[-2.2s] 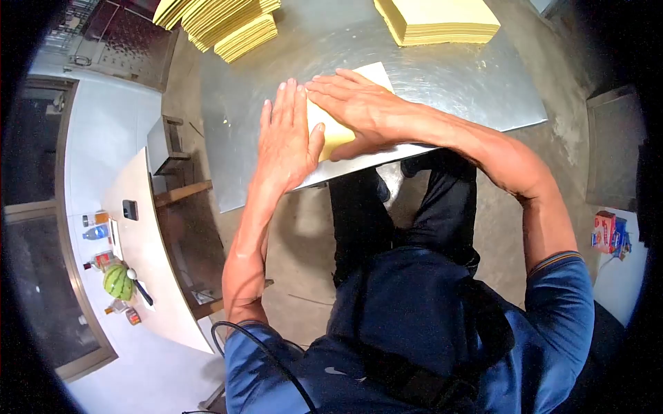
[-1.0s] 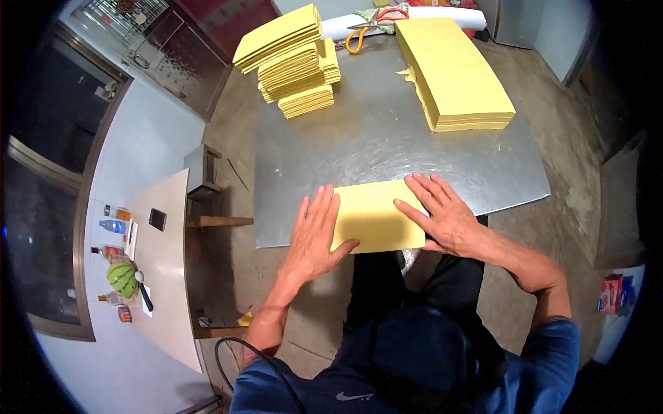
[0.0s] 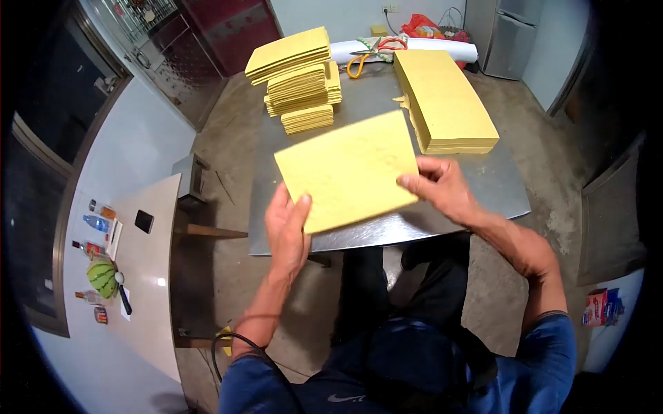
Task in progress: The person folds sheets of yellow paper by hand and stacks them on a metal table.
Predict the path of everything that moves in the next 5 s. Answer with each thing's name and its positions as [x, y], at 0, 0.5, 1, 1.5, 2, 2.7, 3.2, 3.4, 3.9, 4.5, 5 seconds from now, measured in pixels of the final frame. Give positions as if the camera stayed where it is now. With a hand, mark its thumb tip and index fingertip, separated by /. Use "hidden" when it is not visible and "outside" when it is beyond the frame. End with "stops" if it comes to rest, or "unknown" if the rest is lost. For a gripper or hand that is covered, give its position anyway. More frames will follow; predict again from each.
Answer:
folded yellow paper: [348, 171] [283, 19] [283, 34] [285, 41] [287, 43] stops
long yellow paper sheets: [444, 90] [444, 90] [444, 90] [444, 90] [444, 90] [444, 90] [444, 90] [444, 90] [444, 90] [444, 90] [431, 104]
left hand: [307, 194]/[305, 170] [351, 150]/[357, 133] [353, 154]/[358, 134] [355, 155]/[360, 137] [357, 158]/[362, 138] [358, 157]/[363, 143] [357, 158]/[366, 149] [357, 157]/[366, 150] [418, 131]/[419, 121] [427, 136]/[429, 121] [432, 142]/[438, 130]
right hand: [400, 179]/[394, 177] [321, 8]/[330, 14] [311, 25]/[319, 29] [311, 30]/[320, 33] [314, 32]/[325, 37] [341, 33]/[341, 41] [442, 156]/[428, 108] [444, 150]/[432, 109] [446, 146]/[436, 112] [448, 141]/[440, 117] [453, 130]/[441, 121]

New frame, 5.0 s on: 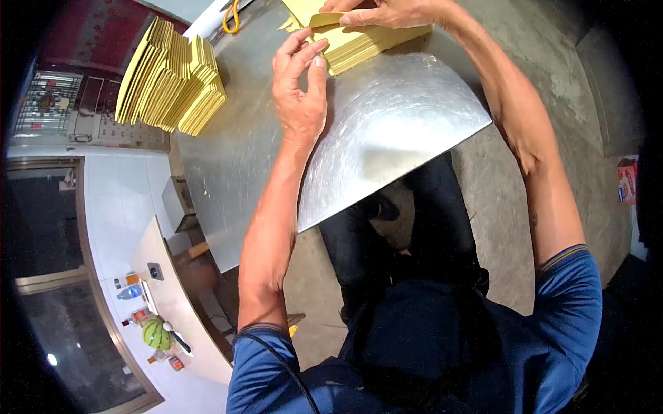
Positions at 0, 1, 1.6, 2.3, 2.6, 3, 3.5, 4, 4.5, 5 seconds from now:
long yellow paper sheets: [314, 8] [319, 7] [315, 7] [315, 8] [315, 9] [314, 10] [314, 9] outside outside outside
left hand: [322, 59]/[324, 38] [328, 58]/[314, 24] [309, 61]/[314, 48] [323, 60]/[315, 30] [322, 60]/[314, 29] [323, 60]/[314, 30] [314, 60]/[320, 42] stops
right hand: [345, 27]/[325, 23] [354, 47]/[327, 22] [359, 33]/[334, 18] [362, 43]/[330, 19] [361, 41]/[331, 19] [360, 35]/[330, 16] [359, 32]/[328, 17] [346, 27]/[323, 11] [342, 31]/[324, 17] [337, 18]/[310, 4]

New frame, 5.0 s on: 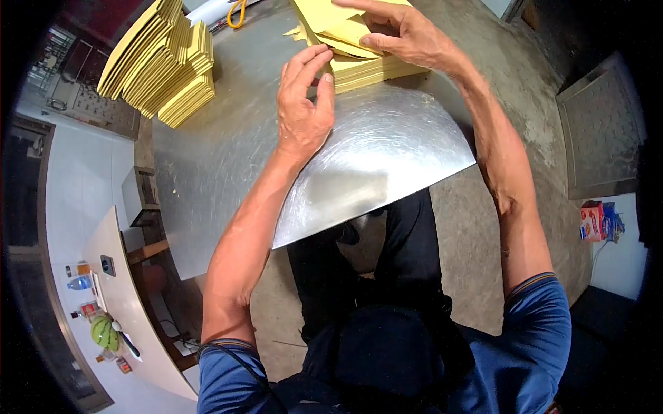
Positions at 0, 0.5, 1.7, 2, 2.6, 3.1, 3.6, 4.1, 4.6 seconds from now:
long yellow paper sheets: [344, 14] [347, 13] [345, 11] [347, 11] [351, 7] [349, 2] outside [317, 54] [246, 212]
left hand: [327, 78]/[333, 53] [328, 77]/[334, 53] [329, 79]/[335, 53] [333, 80]/[340, 59] [336, 80]/[341, 52] [337, 83]/[346, 58] [335, 87]/[339, 59] [319, 89]/[245, 48] [253, 252]/[244, 235]
right hand: [358, 39]/[334, 18] [359, 56]/[346, 39] [359, 57]/[350, 45] [358, 57]/[354, 49] [351, 59]/[336, 22] [368, 43]/[353, 24] [415, 13]/outside [396, 131]/[353, 101] [337, 275]/[298, 247]

